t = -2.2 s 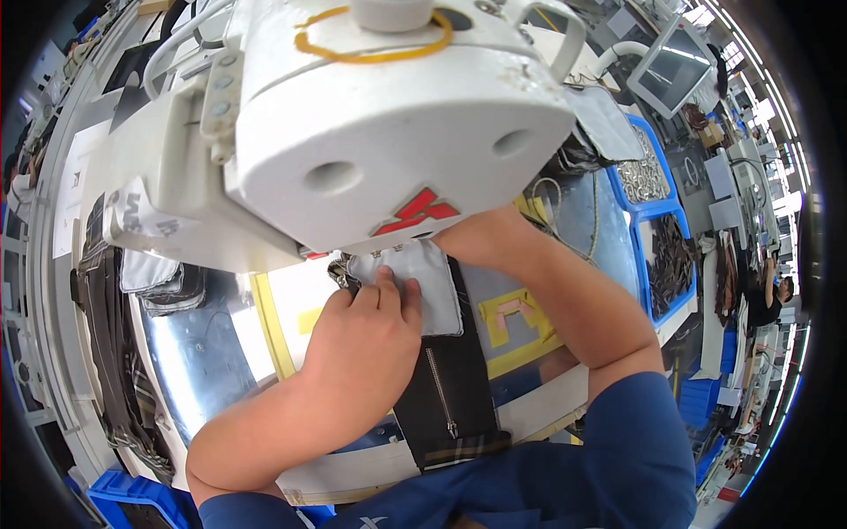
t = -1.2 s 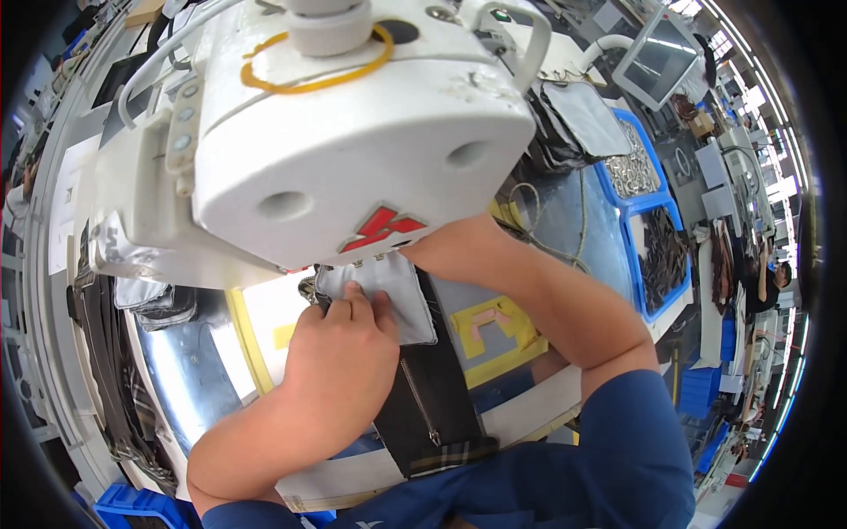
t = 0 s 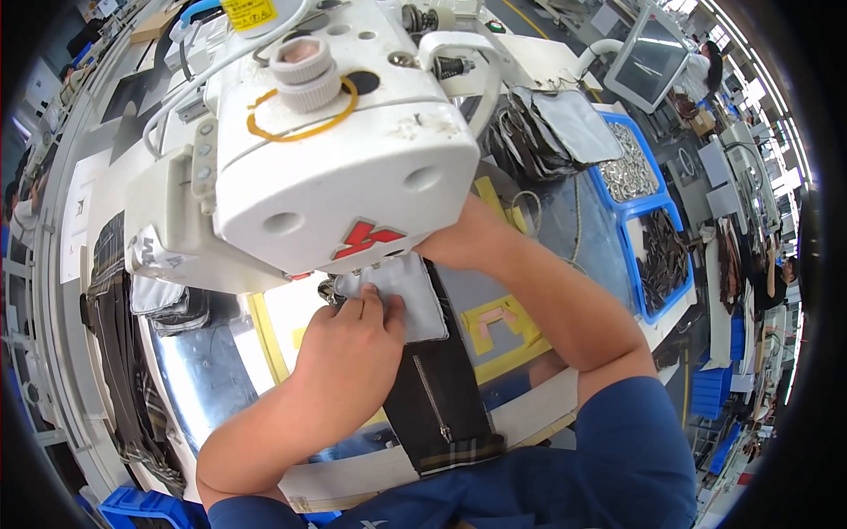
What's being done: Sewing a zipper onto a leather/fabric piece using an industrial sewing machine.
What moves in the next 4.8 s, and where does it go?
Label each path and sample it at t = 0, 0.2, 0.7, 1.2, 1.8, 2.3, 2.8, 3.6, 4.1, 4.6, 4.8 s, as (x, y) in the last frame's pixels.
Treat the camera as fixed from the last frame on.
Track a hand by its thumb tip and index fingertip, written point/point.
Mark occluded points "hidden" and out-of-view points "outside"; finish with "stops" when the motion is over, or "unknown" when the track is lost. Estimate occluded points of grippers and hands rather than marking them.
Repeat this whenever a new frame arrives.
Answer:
dark zippered bag panel with plaid lining: (426, 377) (430, 375) (431, 365) (443, 377) (342, 426) (488, 485) (269, 378) (263, 360) (288, 359) (316, 312) (312, 338)
left hand: (368, 348)/(385, 300) (375, 350)/(395, 302) (383, 345)/(402, 297) (398, 347)/(413, 327) (87, 370)/(57, 362) (440, 481)/(456, 462) (176, 433)/(130, 265) (155, 375)/(130, 273) (168, 355)/(139, 228) (161, 309)/(168, 153) (168, 354)/(159, 155)
right hand: (410, 234)/(413, 229) (416, 231)/(417, 227) (422, 233)/(425, 229) (443, 268)/(448, 260) (475, 413)/(475, 399) (552, 431)/(491, 436) (447, 482)/(423, 441) (428, 472)/(418, 432) (422, 459)/(408, 431) (413, 444)/(374, 405) (420, 453)/(389, 432)

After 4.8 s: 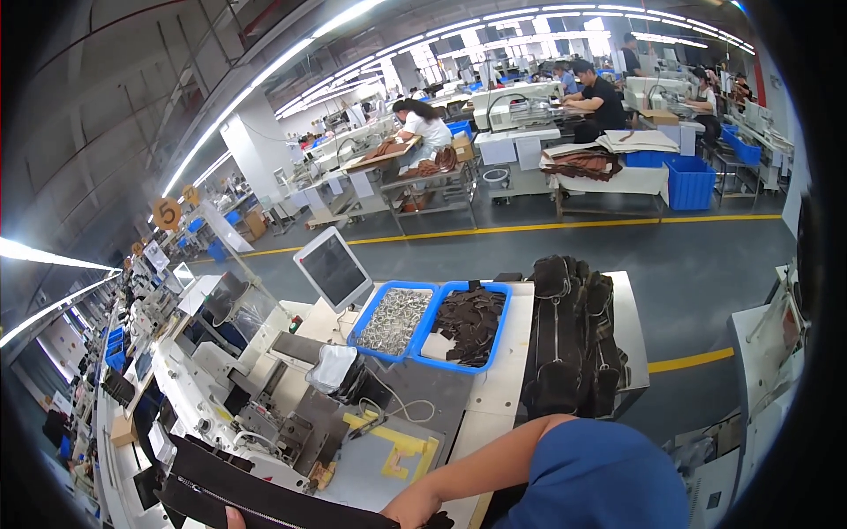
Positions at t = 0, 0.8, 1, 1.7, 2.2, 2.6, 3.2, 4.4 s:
dark zippered bag panel with plaid lining: (271, 509) (352, 521) (364, 522) (360, 518) (364, 518) stops
left hand: (230, 506)/(214, 484) (295, 514)/(282, 505) (316, 511)/(306, 502) (349, 512)/(324, 495) (365, 522)/(357, 511) (362, 520)/(349, 510) (352, 519)/(328, 513) (343, 520)/(342, 515)
right hand: outside (370, 525)/(368, 516) (310, 500)/(306, 494) (311, 497)/(313, 487) (340, 511)/(322, 496) (337, 517)/(326, 506) stops

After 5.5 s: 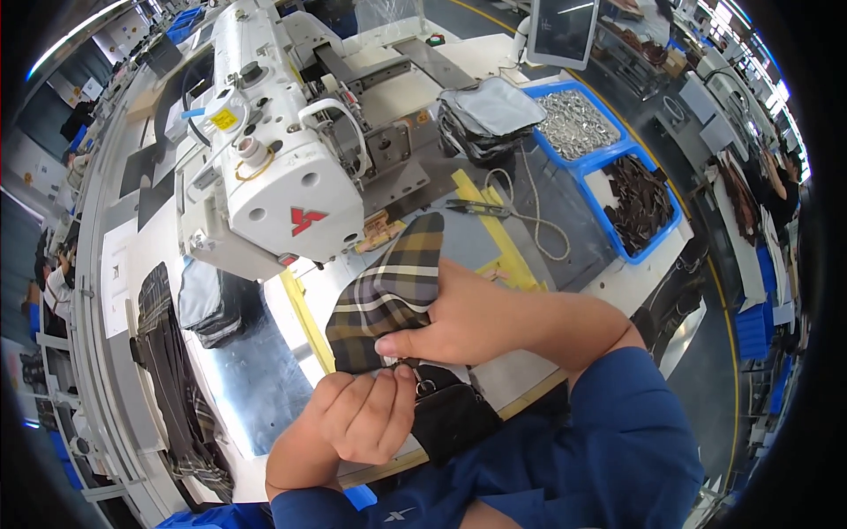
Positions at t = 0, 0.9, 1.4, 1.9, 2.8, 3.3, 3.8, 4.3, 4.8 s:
dark zippered bag panel with plaid lining: (408, 364) (402, 369) (411, 389) (438, 409) (431, 382) (430, 390) stops
left hand: (391, 376)/(401, 374) (368, 369)/(374, 371) (384, 390)/(392, 400) (385, 397)/(387, 400) (354, 356)/(344, 365) (339, 395)/(336, 380) (344, 383)/(348, 370) (352, 381)/(357, 369) (356, 370)/(355, 369)
right hand: (382, 350)/(364, 313) (409, 332)/(391, 318) (407, 355)/(395, 344) (387, 355)/(383, 342) (384, 360)/(361, 354) (396, 362)/(382, 362) (400, 365)/(388, 366) (405, 369)/(390, 370) (403, 370)/(392, 375)

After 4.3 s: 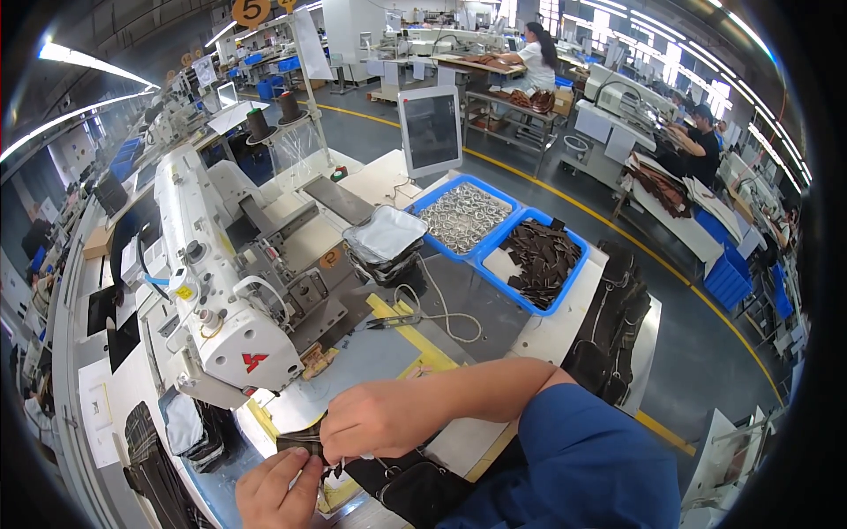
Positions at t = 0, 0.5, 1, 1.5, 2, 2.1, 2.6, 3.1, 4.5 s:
dark zippered bag panel with plaid lining: (380, 469) (379, 471) (377, 473) (377, 469) (372, 466) (372, 467) (363, 460) (357, 470) (365, 461)
thread snips on a cord: (393, 320) (393, 320) (393, 320) (393, 320) (393, 320) (393, 320) (393, 320) (393, 320) (377, 326)
left hand: (316, 471)/(314, 459) (317, 463)/(314, 460) (318, 459)/(316, 460) (318, 458)/(310, 459) (329, 477)/(313, 438) (339, 466)/(316, 437) (332, 438)/(319, 425) (334, 443)/(324, 432) (339, 441)/(336, 432)
right hand: (356, 456)/(341, 457) (354, 457)/(343, 460) (354, 459)/(343, 459) (348, 455)/(338, 455) (332, 447)/(329, 438) (330, 448)/(327, 438) (334, 434)/(327, 421) (339, 437)/(328, 425) (386, 330)/(377, 327)

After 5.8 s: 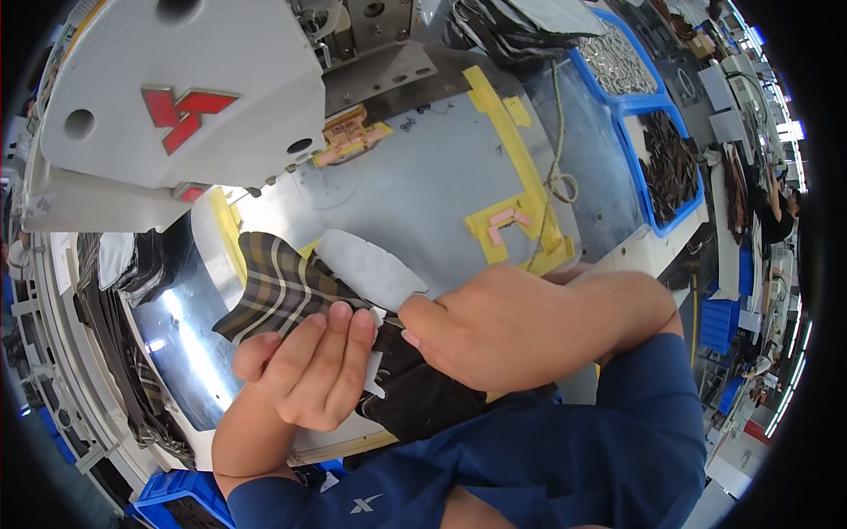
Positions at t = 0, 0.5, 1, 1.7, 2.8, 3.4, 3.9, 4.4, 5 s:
dark zippered bag panel with plaid lining: (390, 350) (393, 358) (391, 362) (384, 358) (386, 379) (413, 295) stops
thread snips on a cord: (410, 312) (402, 322) (393, 317) (512, 94) stops
left hand: (347, 340)/(358, 314) (349, 338)/(360, 315) (350, 336)/(363, 314) (368, 345)/(380, 334) (378, 346)/(377, 337) (370, 227)/(314, 184) (389, 252)/(357, 183) (406, 279)/(358, 189) (407, 285)/(370, 184)
right hand: (439, 347)/(449, 325) (426, 368)/(448, 349) (423, 361)/(440, 348) (420, 354)/(407, 357) (409, 357)/(392, 339) (388, 184)/(411, 180) (387, 181)/(407, 171) (392, 187)/(410, 181) (393, 258)/(384, 188)

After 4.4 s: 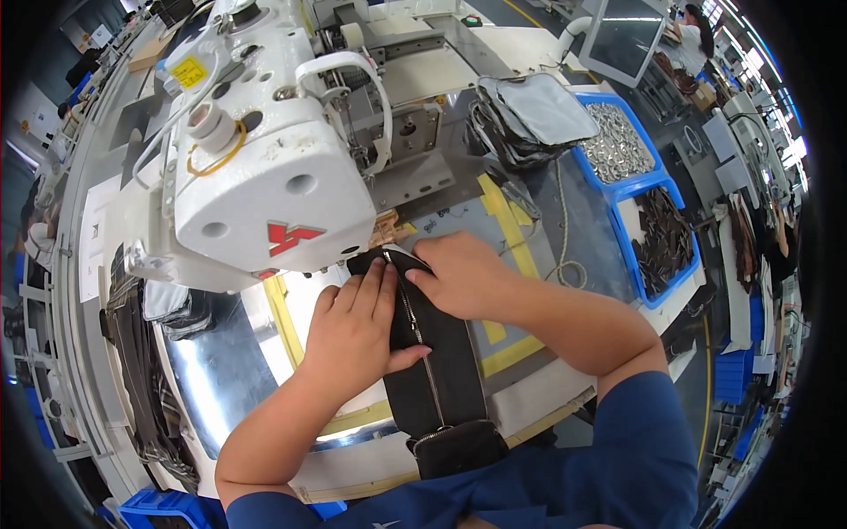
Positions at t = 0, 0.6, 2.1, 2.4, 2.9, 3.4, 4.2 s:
small dark brown leather tab: hidden hidden hidden hidden hidden (625, 219) (399, 252)
left hand: (420, 351)/(385, 275) (421, 356)/(395, 272) (421, 358)/(392, 278) (413, 360)/(385, 277) (408, 355)/(378, 270) (415, 354)/(385, 276) (434, 364)/(420, 313)
right hand: (413, 275)/(428, 270) (411, 334)/(407, 276) (416, 340)/(402, 281) (418, 337)/(405, 284) (631, 224)/(634, 218) (622, 227)/(624, 218) (412, 250)/(413, 245)

